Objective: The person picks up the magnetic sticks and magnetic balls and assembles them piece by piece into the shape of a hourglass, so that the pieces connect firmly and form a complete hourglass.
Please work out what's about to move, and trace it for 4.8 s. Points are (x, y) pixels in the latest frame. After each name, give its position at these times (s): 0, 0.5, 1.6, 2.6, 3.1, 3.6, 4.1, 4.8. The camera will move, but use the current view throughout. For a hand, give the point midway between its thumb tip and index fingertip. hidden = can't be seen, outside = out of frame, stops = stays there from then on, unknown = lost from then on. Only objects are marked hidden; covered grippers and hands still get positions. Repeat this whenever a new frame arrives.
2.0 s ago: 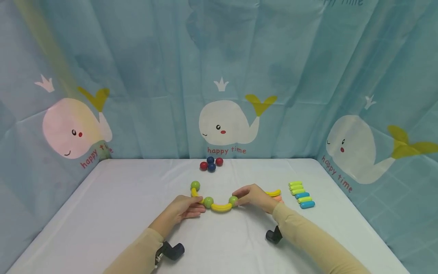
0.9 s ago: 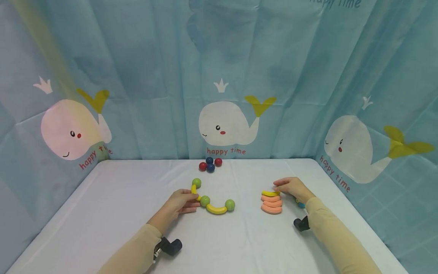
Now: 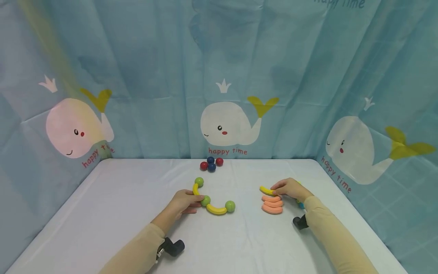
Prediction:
yellow curved magnetic stick: (268, 191) (257, 188) (244, 201) (243, 198) (242, 194) (237, 188) (232, 185) (226, 187)
left hand: (194, 198) (194, 198) (193, 197) (186, 187) (192, 185) (193, 187) (194, 187) (197, 189)
right hand: (268, 193) (257, 189) (242, 197) (238, 200) (232, 201) (232, 192) (228, 189) (222, 190)

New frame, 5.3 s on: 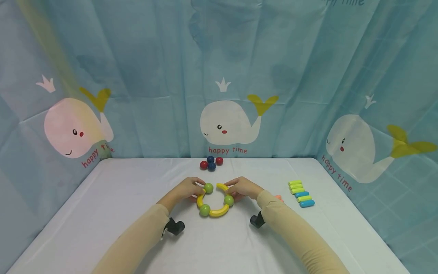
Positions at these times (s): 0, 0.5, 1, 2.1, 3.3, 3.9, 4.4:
yellow curved magnetic stick: (224, 188) (222, 189) (222, 190) (226, 195) (228, 196) stops
left hand: (200, 191) (202, 191) (206, 192) (200, 196) (199, 199) (197, 205) (197, 205)
right hand: (220, 191) (219, 192) (218, 193) (224, 199) (228, 197) (279, 176) (296, 176)

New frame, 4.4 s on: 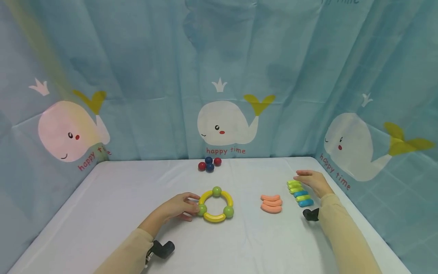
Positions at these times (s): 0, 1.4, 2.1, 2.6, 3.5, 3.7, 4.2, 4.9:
short lime magnetic stick: (294, 182) (288, 181) (265, 175) (242, 187) (227, 199) stops
right hand: (294, 175) (289, 183) (262, 176) (239, 189) (224, 202) (223, 203) (222, 205) (225, 199)

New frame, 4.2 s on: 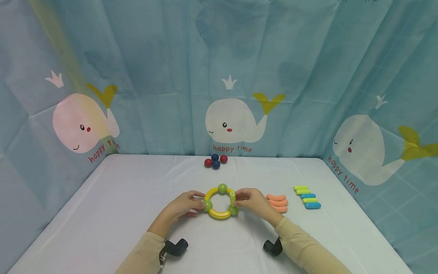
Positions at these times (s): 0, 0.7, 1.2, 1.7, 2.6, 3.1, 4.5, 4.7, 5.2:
yellow curved magnetic stick: (231, 192) (231, 191) (232, 192) (233, 193) (235, 197) (235, 197) (236, 199) (236, 199) (235, 203)
short lime magnetic stick: (300, 188) (300, 188) (300, 188) (300, 188) (300, 188) (300, 188) (285, 172) (269, 173) (244, 179)
left hand: (200, 204) (200, 204) (201, 203) (201, 203) (201, 203) (201, 203) (205, 201) (205, 199) (206, 196)
right hand: (228, 202) (230, 197) (231, 197) (231, 194) (285, 174) (300, 184) (283, 174) (265, 173) (240, 180)

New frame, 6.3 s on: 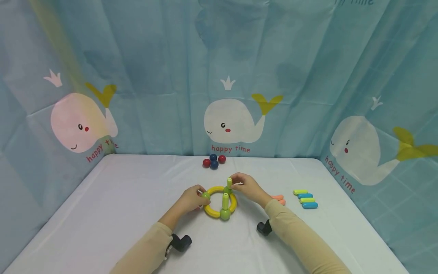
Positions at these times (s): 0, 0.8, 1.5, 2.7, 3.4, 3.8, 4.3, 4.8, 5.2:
chain of green balls and yellow curved sticks: (207, 199) (207, 199) (205, 205) (212, 215) (219, 217) stops
yellow curved magnetic stick: (234, 202) (234, 203) (232, 200) (219, 191) stops
short lime magnetic stick: (225, 201) (225, 202) (228, 202) (228, 193) stops
short lime magnetic stick: (229, 183) (229, 185) (224, 186) (210, 187) stops
right hand: (225, 185) (227, 190) (228, 203) (228, 200) (240, 185) (280, 173) (299, 184) (298, 187) (295, 185)

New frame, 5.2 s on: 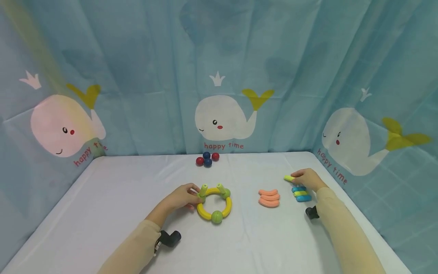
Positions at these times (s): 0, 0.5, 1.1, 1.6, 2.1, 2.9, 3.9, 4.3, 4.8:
short lime magnetic stick: (290, 179) (260, 175) (224, 201) (220, 205) (220, 205) (219, 205) (219, 205) (218, 203) (218, 202)
left hand: (197, 199) (201, 197) (200, 197) (201, 198) (200, 196) (200, 196) (206, 191) stops
right hand: (289, 179) (256, 176) (219, 203) (215, 207) (223, 193) (224, 193) (220, 185) stops

